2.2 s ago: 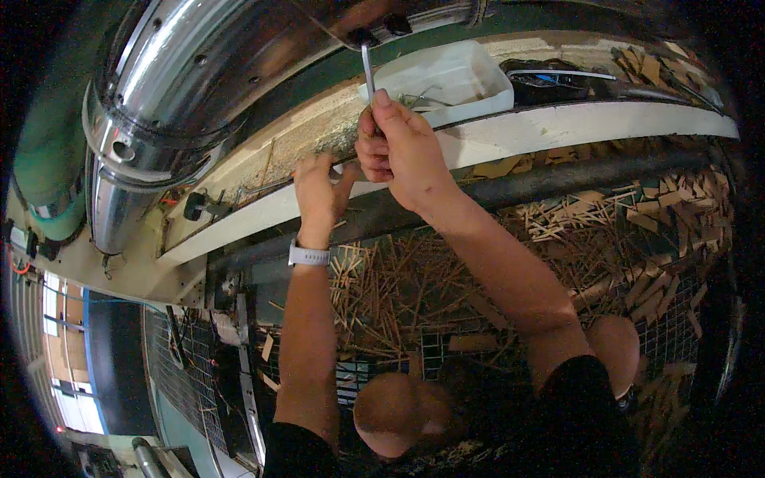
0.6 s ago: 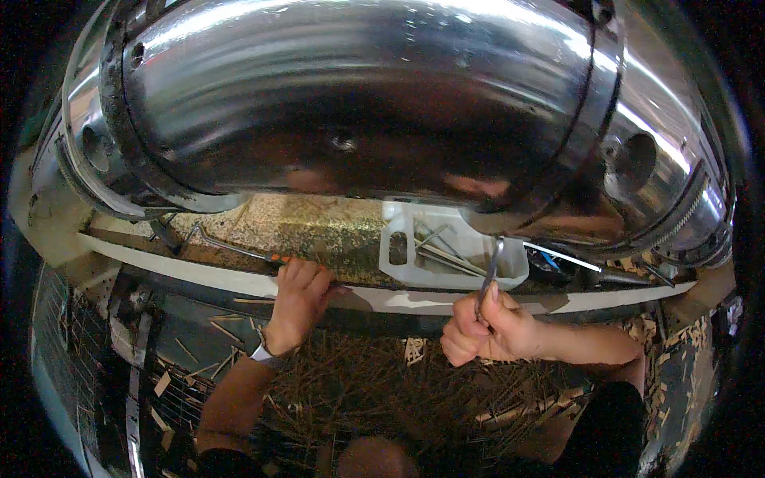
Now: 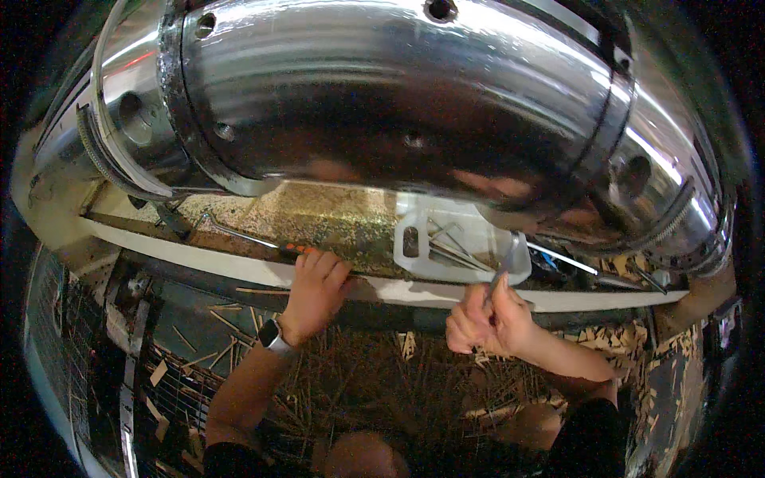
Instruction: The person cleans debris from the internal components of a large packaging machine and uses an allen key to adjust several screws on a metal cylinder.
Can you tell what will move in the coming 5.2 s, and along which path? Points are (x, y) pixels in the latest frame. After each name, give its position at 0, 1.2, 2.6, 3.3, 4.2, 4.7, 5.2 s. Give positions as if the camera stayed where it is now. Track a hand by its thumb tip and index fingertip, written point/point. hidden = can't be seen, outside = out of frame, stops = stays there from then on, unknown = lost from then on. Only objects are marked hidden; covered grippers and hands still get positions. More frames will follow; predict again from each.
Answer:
silver L-shaped allen key: (498, 275) (473, 252) (413, 219) (438, 222) (417, 196) (468, 225) (480, 236)
left hand: (351, 281)/(347, 267) (429, 293)/(426, 268) (339, 238)/(359, 201) (379, 241)/(367, 191) (438, 228)/(408, 221) (476, 253)/(441, 246) (485, 263)/(462, 257)
right hand: (506, 268)/(484, 325) (456, 271)/(450, 261) (429, 236)/(421, 217) (451, 228)/(396, 244) (389, 223)/(346, 202) (450, 238)/(419, 226) (485, 262)/(456, 250)

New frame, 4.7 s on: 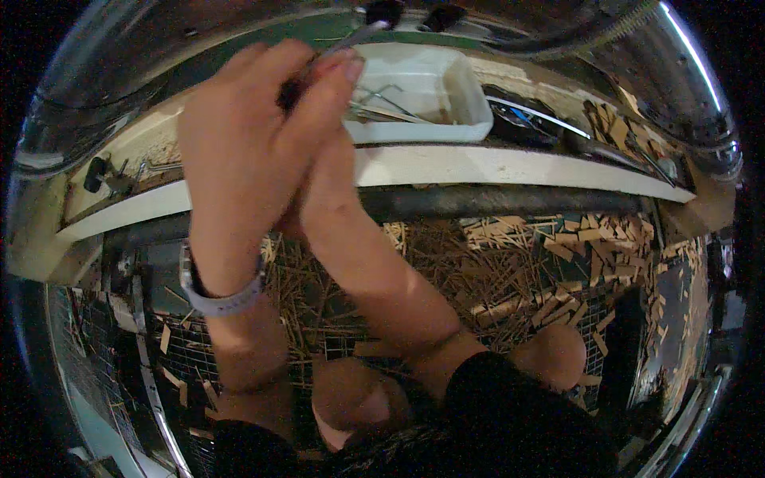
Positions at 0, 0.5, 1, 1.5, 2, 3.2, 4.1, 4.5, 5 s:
silver L-shaped allen key: (335, 50) (360, 59) (475, 98) (545, 94) (545, 103) (577, 68) (379, 100) (360, 100) (379, 115)
left hand: (345, 76)/(302, 86) (370, 90)/(335, 92) (502, 164)/(479, 108) (301, 32)/outside (607, 219)/(652, 29) (405, 59)/outside (302, 159)/(272, 154) stops
right hand: (323, 77)/(272, 73) (384, 95)/(335, 89) (474, 137)/(466, 161) (440, 111)/(436, 93) (414, 64)/(414, 39) (390, 71)/(403, 25) (377, 101)/(350, 102) (377, 89)/(341, 86) (399, 99)/(357, 100)

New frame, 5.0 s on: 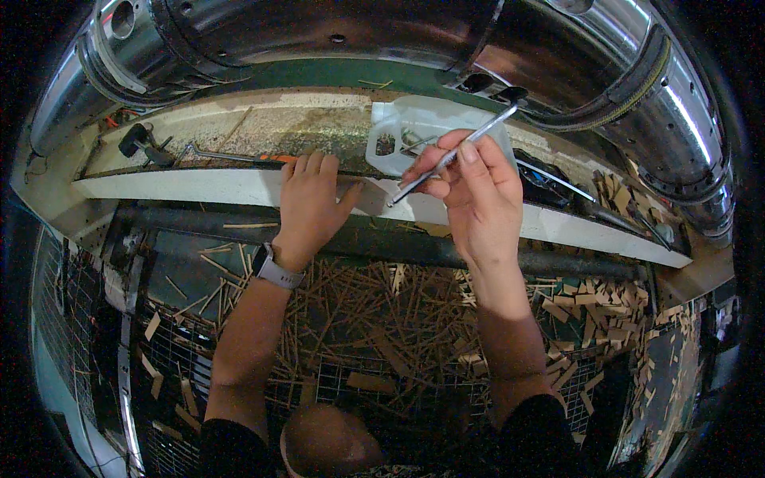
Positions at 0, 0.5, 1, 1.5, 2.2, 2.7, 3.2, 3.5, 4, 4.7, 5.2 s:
silver L-shaped allen key: (455, 153) (432, 120) (447, 144) (452, 147) (469, 162) (464, 154) (486, 141) (487, 138) (485, 142) (524, 152) (588, 187)
left hand: (356, 185)/(334, 168) (354, 185)/(331, 169) (355, 185)/(334, 170) (353, 186)/(332, 171) (356, 187)/(334, 172) (356, 188)/(334, 172) (352, 190)/(331, 172) (349, 187)/(329, 170) (335, 187)/(324, 175) (335, 183)/(331, 171) (358, 185)/(354, 165)
right hand: (472, 144)/(441, 138) (466, 112)/(429, 102) (467, 136)/(436, 135) (479, 138)/(442, 140) (476, 163)/(447, 162) (468, 151)/(444, 154) (490, 149)/(458, 163) (491, 147)/(460, 169) (490, 139)/(465, 192) (520, 173)/(526, 191) (563, 173)/(536, 151)

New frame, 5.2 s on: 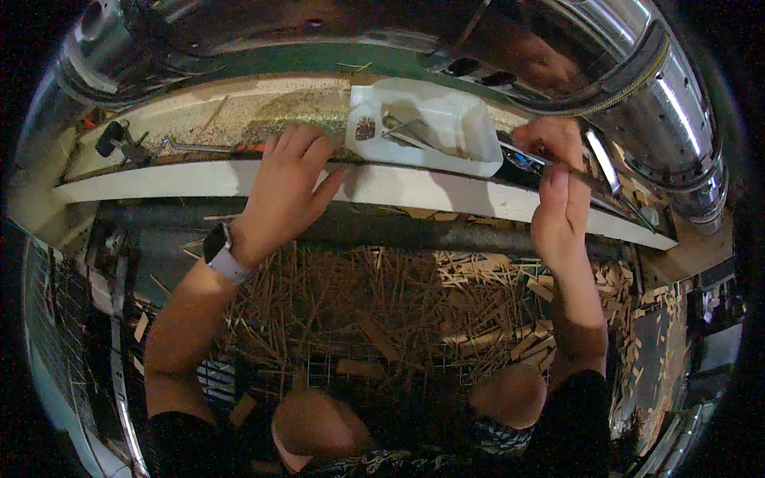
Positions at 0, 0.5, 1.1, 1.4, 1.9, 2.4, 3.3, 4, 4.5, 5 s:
silver L-shaped allen key: (576, 174) (573, 123) hidden hidden hidden hidden (565, 68) hidden hidden (420, 233)
left hand: (336, 173)/(331, 152) (448, 124)/(450, 109) (603, 145)/(607, 87) (633, 140)/(630, 93) (628, 111)/(618, 72) (648, 136)/(601, 116) (641, 86)/(595, 91) (624, 218)/(631, 104) (611, 40)/(537, 58) (348, 167)/(326, 155)
right hand: (550, 160)/(521, 137) (517, 100)/(524, 92) (501, 132)/(510, 90) (503, 131)/(510, 96) (510, 107)/(507, 109) (505, 98)/(502, 92) (531, 79)/(527, 51) (494, 77)/(493, 91) (483, 95)/(481, 82) (411, 217)/(403, 202)

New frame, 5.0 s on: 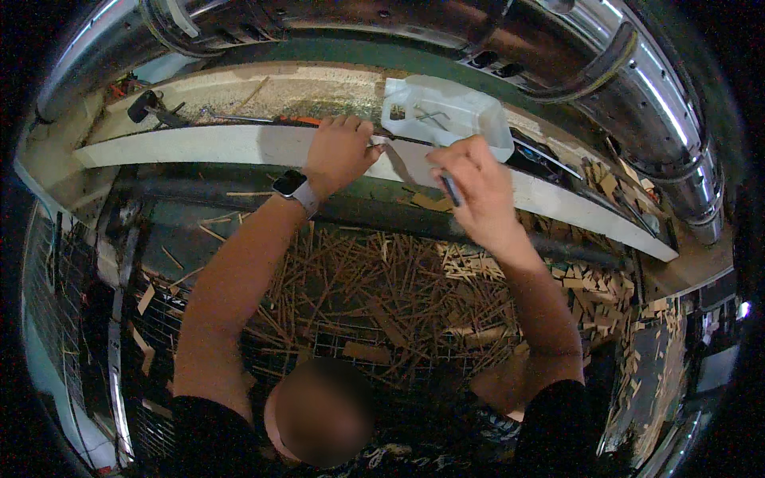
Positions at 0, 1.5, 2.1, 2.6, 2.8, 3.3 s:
silver L-shaped allen key: (449, 188) hidden (576, 303) (580, 350) (591, 302) (621, 183)
left hand: (383, 144)/(363, 133) (341, 131)/(330, 123) (510, 181)/(519, 157) (527, 219)/(549, 172) (529, 224)/(548, 173) (527, 231)/(541, 174)
right hand: (442, 175)/(437, 160) (566, 303)/(566, 301) (574, 312)/(571, 313) (575, 351)/(572, 354) (588, 311)/(584, 312) (624, 200)/(614, 205)

